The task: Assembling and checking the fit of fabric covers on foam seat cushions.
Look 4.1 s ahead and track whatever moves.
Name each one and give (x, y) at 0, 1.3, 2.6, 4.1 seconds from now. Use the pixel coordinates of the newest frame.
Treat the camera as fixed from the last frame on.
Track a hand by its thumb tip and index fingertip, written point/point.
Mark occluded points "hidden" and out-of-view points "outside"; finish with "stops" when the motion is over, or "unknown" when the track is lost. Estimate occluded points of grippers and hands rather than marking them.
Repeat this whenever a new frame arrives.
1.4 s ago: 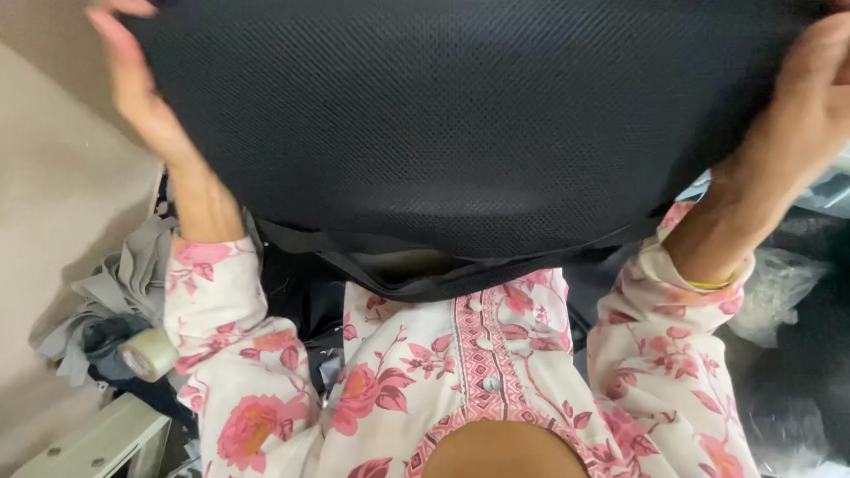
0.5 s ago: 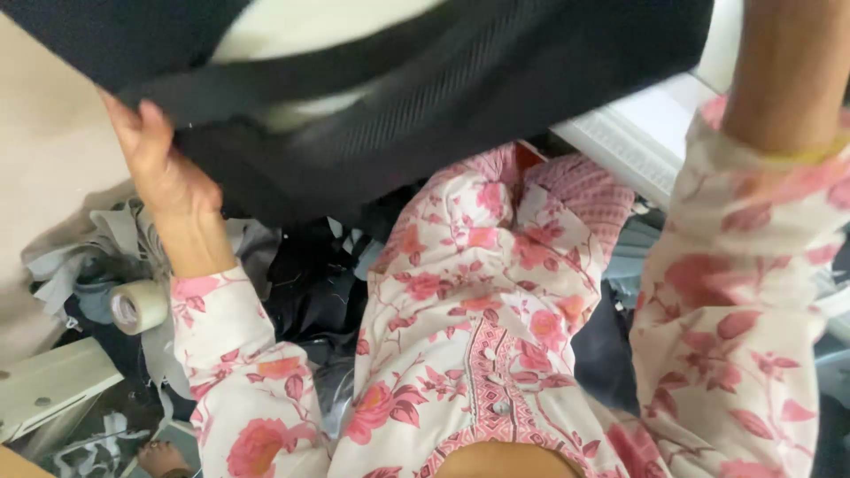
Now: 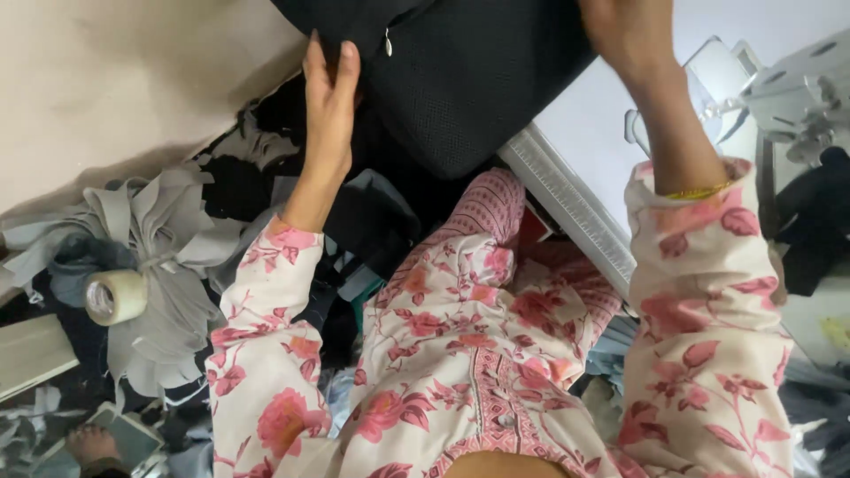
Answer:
foam seat cushion in black mesh cover: (465, 46) (526, 15) (523, 18) (526, 33)
left hand: (350, 52)/(320, 12) (434, 70)/(427, 59) (456, 105)/(437, 61) outside

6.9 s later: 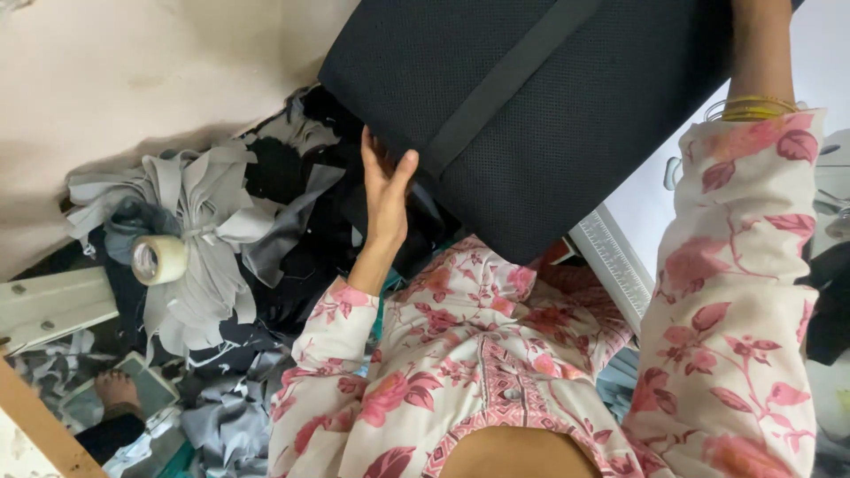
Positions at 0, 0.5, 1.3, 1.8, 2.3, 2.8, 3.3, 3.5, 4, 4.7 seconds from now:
foam seat cushion in black mesh cover: (538, 80) (401, 47) (505, 87) (721, 292) (678, 468) outside outside outside outside outside
left hand: (417, 155)/(375, 119) (294, 104)/(262, 77) (328, 53)/(330, 25) (597, 177)/(587, 148) (719, 395)/(736, 369) (673, 427)/(675, 416) (596, 392)/(608, 388) (656, 437)/(660, 434) (700, 464)/(695, 452) outside

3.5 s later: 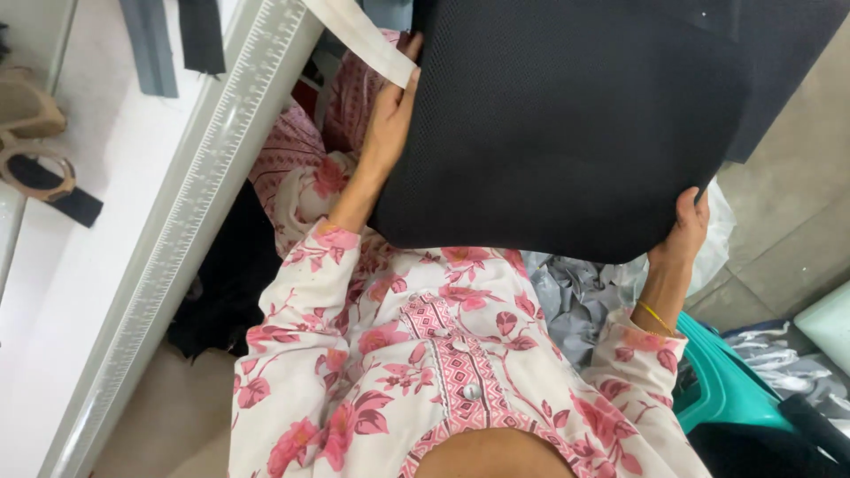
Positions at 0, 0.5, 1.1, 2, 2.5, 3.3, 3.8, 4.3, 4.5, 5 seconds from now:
foam seat cushion in black mesh cover: (558, 119) (554, 102) (606, 189) (454, 370) (442, 294) (508, 133) (517, 133) (497, 132) (493, 137) (472, 143)
left hand: (416, 74)/(413, 38) (413, 117)/(402, 105) (531, 314)/(589, 293) (405, 428)/(411, 404) (434, 317)/(415, 256) (389, 181)/(345, 142) (488, 250)/(450, 191) (415, 221)/(394, 172) (403, 204)/(379, 164) (366, 208)/(344, 195)
right hand: (693, 185)/(691, 159) (693, 171)/(690, 141) (714, 288)/(816, 234) (569, 327)/(619, 284) (652, 213)/(691, 162) (676, 80)/(658, 86) (642, 155)/(612, 150) (618, 168)/(588, 152) (622, 167)/(589, 151) (621, 157)/(593, 146)

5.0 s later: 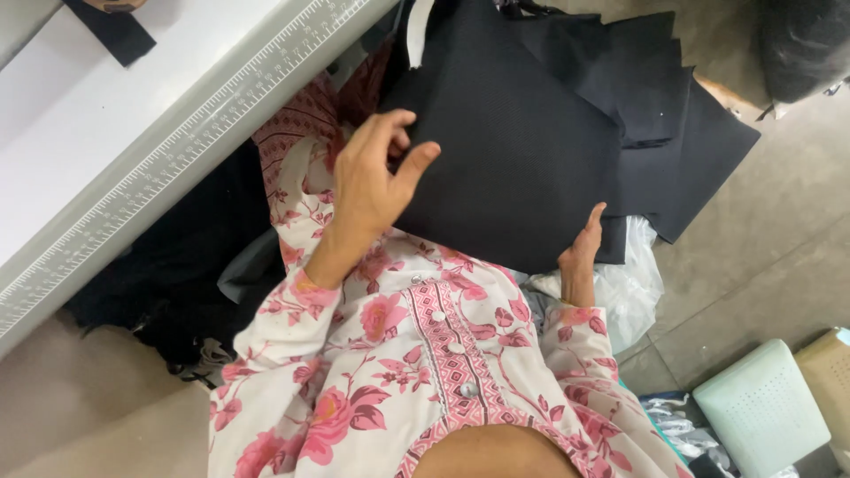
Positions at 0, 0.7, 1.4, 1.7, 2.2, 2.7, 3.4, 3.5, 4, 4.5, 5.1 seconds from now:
foam seat cushion in black mesh cover: (505, 139) (540, 116) (730, 217) (745, 210) (712, 216) (688, 218) (579, 288) (585, 277) (595, 215) (697, 274) (664, 206)
left hand: (431, 141)/(412, 122) (350, 148)/(317, 117) (730, 253)/(842, 198) (663, 287)/(728, 241) (639, 329)/(679, 301) (519, 295)/(565, 250) (258, 323)/(292, 322) (272, 317)/(320, 311) (207, 137)/(243, 112) (427, 324)/(443, 291) (516, 336)/(553, 290)
right hand: (608, 201)/(583, 188) (655, 224)/(633, 215) (750, 307)/(843, 308) (738, 293)/(814, 263) (686, 318)/(783, 302) (766, 327)/outside outside/(846, 271) outside/(841, 275) outside outside (727, 294)/(790, 243)

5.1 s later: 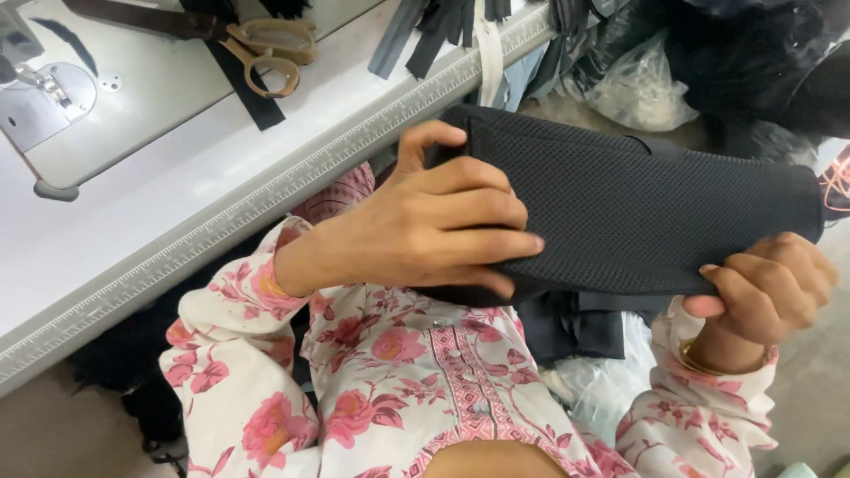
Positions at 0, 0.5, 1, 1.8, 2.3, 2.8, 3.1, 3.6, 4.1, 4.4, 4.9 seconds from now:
foam seat cushion in black mesh cover: (604, 219) (584, 197) (610, 195) (572, 215) (611, 217) (596, 216) (586, 223) (585, 223) (593, 222) (595, 218) (604, 221)
left hand: (504, 289)/(526, 245) (544, 239)/(543, 209) (566, 263)/(577, 226) (521, 226)/(549, 201) (608, 210)/(604, 187) (565, 273)/(593, 228) (567, 245)/(583, 214) (589, 234)/(579, 217) (566, 278)/(573, 240) (566, 257)/(561, 233) (558, 260)/(559, 234)
right hand: (675, 306)/(715, 267) (605, 235)/(641, 217) (598, 251)/(622, 235) (666, 260)/(669, 249) (586, 302)/(661, 221) (574, 264)/(615, 246) (597, 266)/(624, 255) (588, 284)/(637, 240) (602, 258)/(630, 262) (572, 275)/(616, 257) (573, 286)/(636, 259)

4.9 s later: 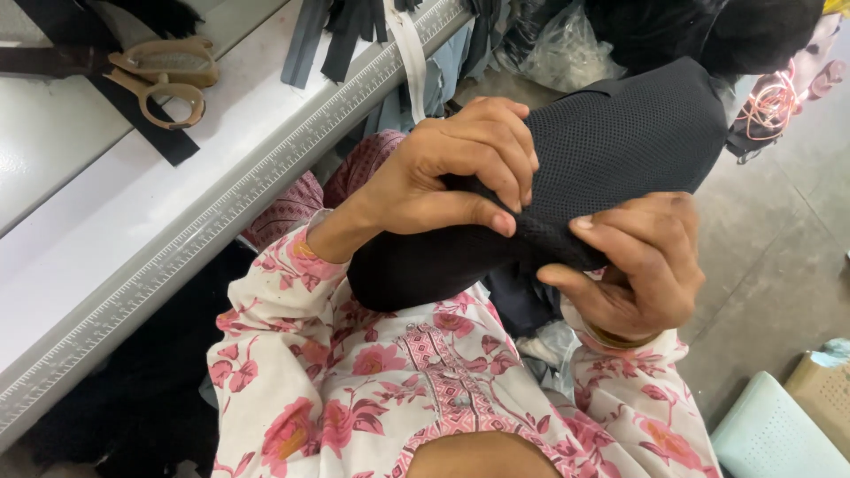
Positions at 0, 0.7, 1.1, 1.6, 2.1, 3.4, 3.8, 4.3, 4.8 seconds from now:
foam seat cushion in black mesh cover: (545, 193) (556, 181) (521, 187) (512, 173) (491, 187) (505, 179) (538, 167) (464, 186) (418, 214)
left hand: (508, 238)/(504, 213) (529, 283)/(564, 210) (473, 209)/(468, 194) (405, 188)/(408, 131) (429, 235)/(424, 176) (442, 219)/(438, 187) (524, 78)/(520, 58) (386, 199)/(390, 194) (353, 220)/(336, 209)
right hand: (528, 261)/(581, 224) (536, 272)/(574, 238) (689, 192)/(702, 109) (689, 178)/(695, 122) (664, 183)/(672, 180) (675, 253)/(690, 217) (745, 142)/(747, 143) (509, 288)/(504, 285) (419, 312)/(407, 296)

